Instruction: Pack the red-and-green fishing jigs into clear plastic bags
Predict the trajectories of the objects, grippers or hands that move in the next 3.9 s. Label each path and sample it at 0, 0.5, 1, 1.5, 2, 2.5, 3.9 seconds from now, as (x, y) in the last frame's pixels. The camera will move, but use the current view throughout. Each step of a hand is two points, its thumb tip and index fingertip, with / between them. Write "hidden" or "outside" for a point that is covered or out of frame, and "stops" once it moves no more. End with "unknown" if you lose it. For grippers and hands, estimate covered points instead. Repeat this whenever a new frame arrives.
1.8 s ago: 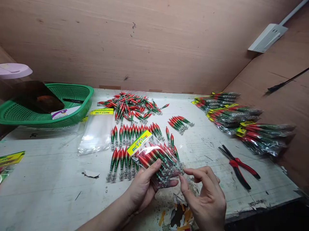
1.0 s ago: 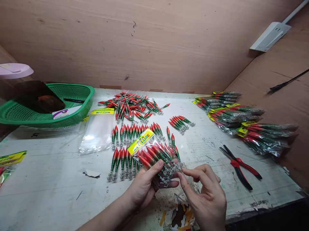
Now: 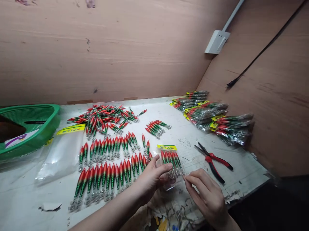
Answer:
clear bag of red-green jigs: (170, 164) (177, 156) (181, 154) (181, 155) (182, 156) (183, 157) (189, 165)
left hand: (172, 165)/(162, 156) (176, 175)/(183, 163) (167, 174)/(177, 170) (169, 178)/(171, 181) (171, 182)/(171, 187) (165, 179)/(168, 179) (170, 183)/(171, 188)
right hand: (188, 180)/(183, 182) (184, 173)/(183, 178) (181, 180)/(178, 183) (177, 183)/(176, 188) (177, 186)/(179, 193) (216, 186)/(212, 179) (194, 185)/(191, 189)

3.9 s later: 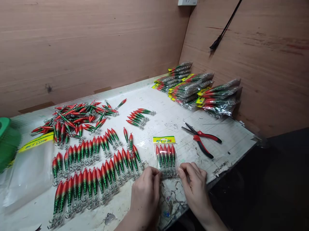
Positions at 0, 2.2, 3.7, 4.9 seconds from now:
clear bag of red-green jigs: (166, 157) (181, 82) (151, 92) (151, 92)
clear bag with yellow header: (30, 169) (30, 169) (33, 169) (29, 177)
red-and-green fishing jig: (57, 200) (57, 200) (51, 204) outside
left hand: (156, 174)/(158, 179) (50, 196)/(46, 186) (13, 176)/(6, 177) (17, 191)/(14, 188)
right hand: (181, 170)/(178, 175) (178, 91)/(174, 88) (41, 230)/outside outside

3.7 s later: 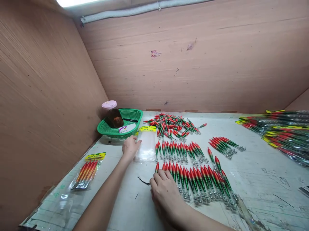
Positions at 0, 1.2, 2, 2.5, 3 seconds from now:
clear bag with yellow header: (146, 143) (162, 147) (166, 155) (167, 158) (166, 161)
red-and-green fishing jig: (156, 172) (175, 182) (167, 161) (170, 160) (165, 158)
left hand: (141, 141)/(137, 140) (160, 152)/(157, 149) (160, 154)/(171, 155) (167, 162)/(175, 156) (168, 164)/(175, 157)
right hand: (152, 185)/(152, 186) (185, 208)/(177, 204) (184, 182)/(172, 176) (180, 172)/(178, 171) (180, 174)/(177, 170)

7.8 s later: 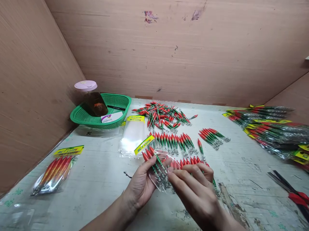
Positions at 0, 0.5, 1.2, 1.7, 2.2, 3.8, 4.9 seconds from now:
red-and-green fishing jig: (209, 169) (210, 174) (169, 169) (161, 159) (160, 157) (158, 156) (163, 160)
red-and-green fishing jig: hidden (201, 169) (201, 169) (201, 169) (201, 169) (180, 187) (173, 164)
left hand: (156, 156)/(160, 152) (156, 157)/(159, 151) (159, 157)/(160, 153) (160, 158)/(162, 153) (159, 159)/(161, 154) (157, 157)/(159, 152) (165, 163)/(168, 160)
right hand: (181, 183)/(173, 179) (220, 192)/(219, 192) (182, 188)/(178, 190) (179, 177)/(176, 181) (222, 197)/(215, 188) (194, 216)/(187, 217) (190, 180)/(190, 184)

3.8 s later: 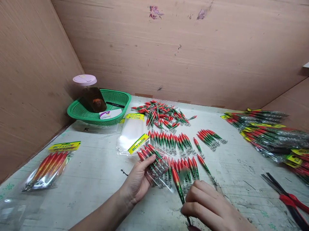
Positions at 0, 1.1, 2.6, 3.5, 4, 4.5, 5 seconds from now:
clear bag with yellow header: (151, 162) (159, 162) (245, 179) (243, 179) (244, 182) (244, 183) (244, 186)
red-and-green fishing jig: (152, 157) (158, 160) hidden hidden hidden hidden hidden
red-and-green fishing jig: (156, 155) (162, 159) hidden hidden hidden hidden hidden
red-and-green fishing jig: (178, 186) (171, 163) hidden hidden hidden hidden hidden
left hand: (156, 156)/(158, 151) (164, 162)/(166, 159) (253, 208)/(244, 202) (249, 203)/(239, 204) (242, 203)/(239, 207) (246, 206)/(242, 209) (243, 205)/(240, 210)
right hand: (191, 215)/(184, 216) (188, 179)/(188, 183) (263, 198)/(264, 211) (242, 210)/(249, 212) outside (273, 227)/(259, 221) (273, 223)/(272, 227)

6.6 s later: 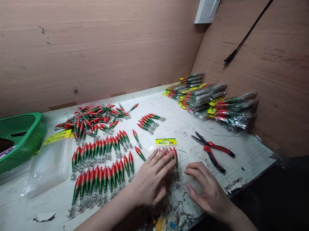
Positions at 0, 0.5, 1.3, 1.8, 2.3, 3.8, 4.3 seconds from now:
clear bag with yellow header: (168, 158) (170, 162) (172, 164) (171, 165) (170, 167) (236, 93) hidden
left hand: (162, 185)/(175, 162) (162, 189)/(166, 188) (164, 192)/(167, 195) (165, 184)/(166, 188) (164, 176)/(164, 185) unknown
right hand: (190, 182)/(184, 176) (190, 189)/(183, 189) (194, 191)/(189, 194) (191, 181)/(188, 187) (187, 175)/(189, 185) (255, 87)/(237, 88) unknown

